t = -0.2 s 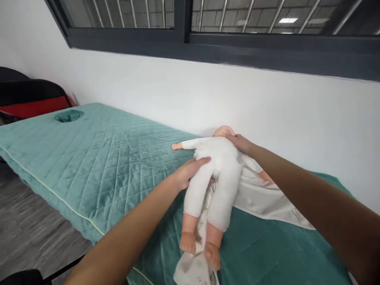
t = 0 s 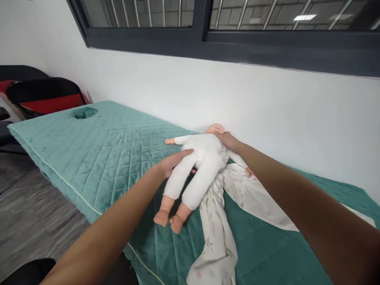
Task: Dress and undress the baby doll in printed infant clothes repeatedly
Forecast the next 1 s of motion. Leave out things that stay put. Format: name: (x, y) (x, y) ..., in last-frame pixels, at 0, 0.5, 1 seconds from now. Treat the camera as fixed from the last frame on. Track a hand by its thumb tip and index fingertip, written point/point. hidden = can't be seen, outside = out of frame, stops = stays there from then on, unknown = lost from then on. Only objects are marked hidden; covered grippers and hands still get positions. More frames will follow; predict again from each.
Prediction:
baby doll with white cloth body: (202, 156) (177, 148) (180, 152)
left hand: (194, 148)/(194, 155) (169, 144)/(170, 149) (199, 183)/(194, 180)

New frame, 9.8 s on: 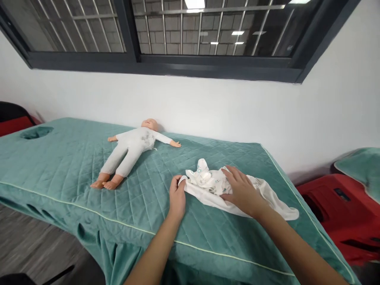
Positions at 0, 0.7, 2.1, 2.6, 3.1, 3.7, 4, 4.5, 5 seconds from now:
white baby shirt with teal print: (243, 198) (238, 198) (225, 191) (226, 191) (225, 191) (222, 192) (218, 180) (219, 158) (213, 206)
crumpled teal-print baby pants: (214, 182) (300, 178) (272, 177) (271, 176) (274, 178) (277, 181) stops
left hand: (184, 180)/(185, 178) (193, 180)/(195, 173) (198, 170)/(197, 172) (197, 169)/(197, 172) (200, 171)/(198, 172) (222, 166)/(224, 146) (203, 148)/(206, 146) (170, 144)/(173, 138) (184, 177)/(189, 174)
right hand: (225, 192)/(223, 174) (324, 174)/(322, 168) (269, 179)/(285, 170) (272, 177)/(283, 173) unknown

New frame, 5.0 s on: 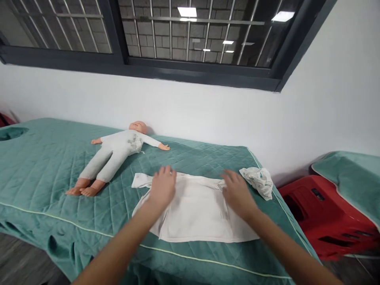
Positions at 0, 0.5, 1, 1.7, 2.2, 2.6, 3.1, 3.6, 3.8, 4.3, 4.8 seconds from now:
white baby shirt with teal print: (197, 209) (194, 205) (192, 201) (198, 193) (197, 184) (197, 182) stops
left hand: (169, 181)/(174, 177) (185, 178)/(184, 168) (187, 177)/(185, 165) (192, 172)/(187, 161) (193, 165)/(189, 158) (189, 162)/(185, 155) (190, 164)/(186, 159) (194, 161)/(193, 156) (194, 161)/(192, 156) (192, 161)/(190, 154) (191, 161)/(187, 152)
right hand: (226, 187)/(219, 178) (197, 183)/(204, 173) (198, 179)/(197, 172) (207, 171)/(210, 166) (204, 165)/(211, 158) (206, 166)/(209, 159) (203, 166)/(207, 161) (197, 163)/(202, 160) (197, 162)/(204, 157) (198, 163)/(199, 162) (199, 161)/(208, 153)

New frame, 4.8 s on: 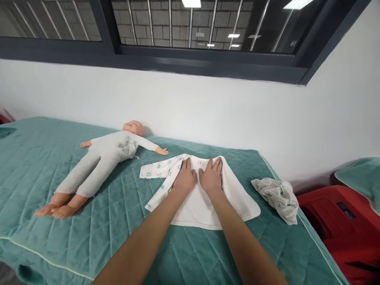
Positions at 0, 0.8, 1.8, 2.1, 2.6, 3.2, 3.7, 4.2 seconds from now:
white baby shirt with teal print: (199, 193) (200, 184) (199, 183) (199, 183) (198, 185) (202, 184) (199, 185) (202, 184)
left hand: (193, 169)/(188, 158) (195, 162)/(190, 155) (161, 186)/(163, 178) (161, 190)/(165, 180) (155, 194)/(161, 186) (195, 201)/(196, 201) (161, 190)/(155, 182) (180, 197)/(186, 193)

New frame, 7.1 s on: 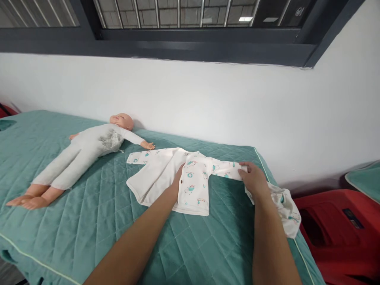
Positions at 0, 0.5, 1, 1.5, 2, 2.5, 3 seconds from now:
right hand: (240, 169)/(239, 165) (234, 167)/(232, 160) (220, 163)/(220, 162) (216, 162)/(215, 155) (179, 180)/(189, 168) (191, 158)/(203, 151) (191, 157)/(201, 152)

